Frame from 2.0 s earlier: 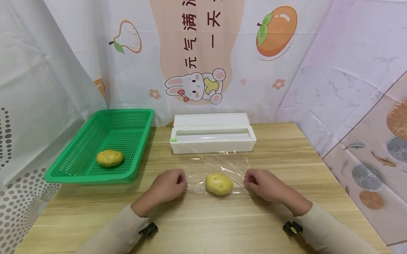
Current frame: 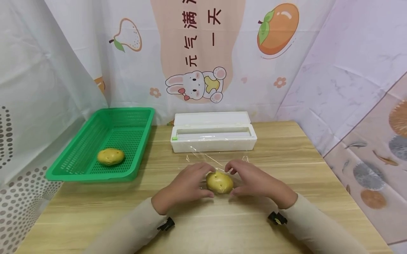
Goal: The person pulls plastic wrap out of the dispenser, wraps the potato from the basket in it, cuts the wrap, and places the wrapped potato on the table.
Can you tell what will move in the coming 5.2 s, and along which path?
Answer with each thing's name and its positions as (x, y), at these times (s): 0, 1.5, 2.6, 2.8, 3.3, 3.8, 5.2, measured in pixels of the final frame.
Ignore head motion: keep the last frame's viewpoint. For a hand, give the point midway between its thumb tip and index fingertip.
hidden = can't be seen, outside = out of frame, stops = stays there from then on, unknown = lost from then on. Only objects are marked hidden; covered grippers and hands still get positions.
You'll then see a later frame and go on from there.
yellow potato: (219, 183) (219, 181) (219, 177) (219, 176) (218, 173) (216, 170) (216, 166)
clear plastic wrap sheet: (218, 169) (219, 171) (219, 168) (218, 166) (218, 165) (216, 162) (216, 160)
left hand: (213, 185) (211, 179) (209, 171) (209, 170) (210, 166) (212, 172) (208, 163)
right hand: (227, 186) (228, 178) (227, 169) (224, 169) (222, 174) (219, 170) (219, 167)

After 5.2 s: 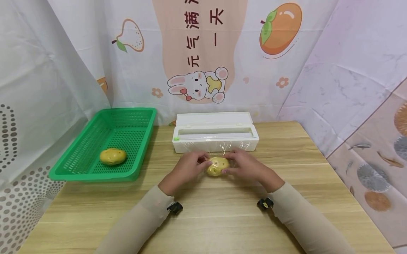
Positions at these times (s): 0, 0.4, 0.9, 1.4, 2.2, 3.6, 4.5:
clear plastic wrap sheet: (218, 160) (218, 160) (218, 160) (218, 160) (213, 160) (199, 164) (199, 164)
left hand: (210, 163) (211, 163) (210, 166) (210, 167) (196, 150) (179, 139) (179, 139)
right hand: (221, 167) (221, 167) (221, 167) (223, 169) (222, 162) (176, 139) (175, 139)

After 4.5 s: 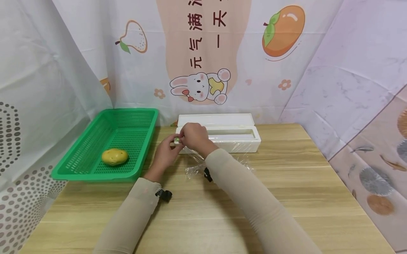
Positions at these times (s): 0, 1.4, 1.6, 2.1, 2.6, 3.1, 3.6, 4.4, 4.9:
small green slide cutter: (177, 140) (184, 140) (190, 140) (198, 139) (207, 139) (215, 138) (218, 139) (242, 138) (250, 138)
right hand: (177, 140) (184, 142) (188, 142) (198, 141) (206, 140) (214, 140) (218, 140) (243, 140) (252, 140)

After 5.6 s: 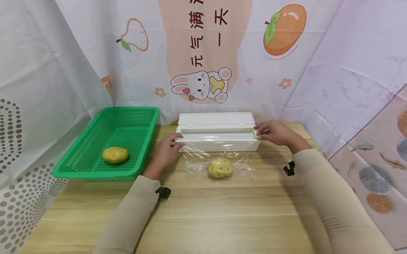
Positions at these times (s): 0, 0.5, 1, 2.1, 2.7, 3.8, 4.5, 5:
left hand: (181, 140) (182, 140) (182, 140) (182, 142) (182, 149) (183, 169) (187, 170) (213, 181)
right hand: (257, 137) (255, 136) (250, 140) (251, 144) (257, 153) (259, 173) (253, 175) (235, 158)

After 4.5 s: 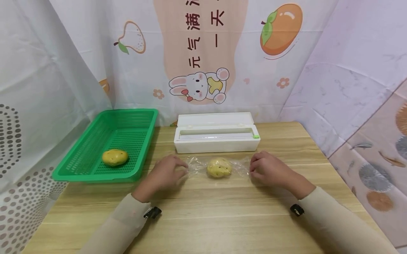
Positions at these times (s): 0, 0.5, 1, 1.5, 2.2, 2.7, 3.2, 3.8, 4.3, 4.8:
yellow potato: (219, 168) (219, 168) (219, 168) (220, 170) (219, 181) (219, 182) stops
clear plastic wrap sheet: (219, 167) (219, 167) (220, 167) (222, 172) (221, 186) (220, 188) (222, 189) (221, 187) (220, 185) (220, 182)
left hand: (186, 171) (212, 181) (211, 181) (209, 179) (210, 183) (207, 185) (214, 198) (220, 203) (218, 201) (218, 198)
right hand: (252, 175) (234, 158) (224, 162) (227, 169) (227, 184) (229, 187) (239, 200) (232, 203) (229, 201) (228, 199)

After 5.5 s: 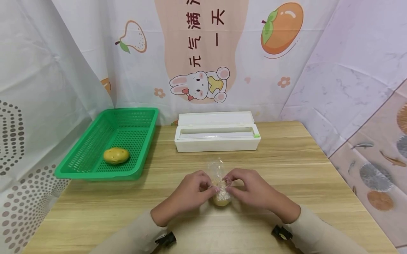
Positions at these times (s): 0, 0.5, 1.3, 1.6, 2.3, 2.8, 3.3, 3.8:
left hand: (214, 194) (213, 187) (216, 180) (217, 186) (210, 179) (211, 179) (212, 179) (215, 184)
right hand: (225, 189) (226, 184) (224, 180) (227, 178) (226, 175) (224, 175) (223, 176) (220, 181)

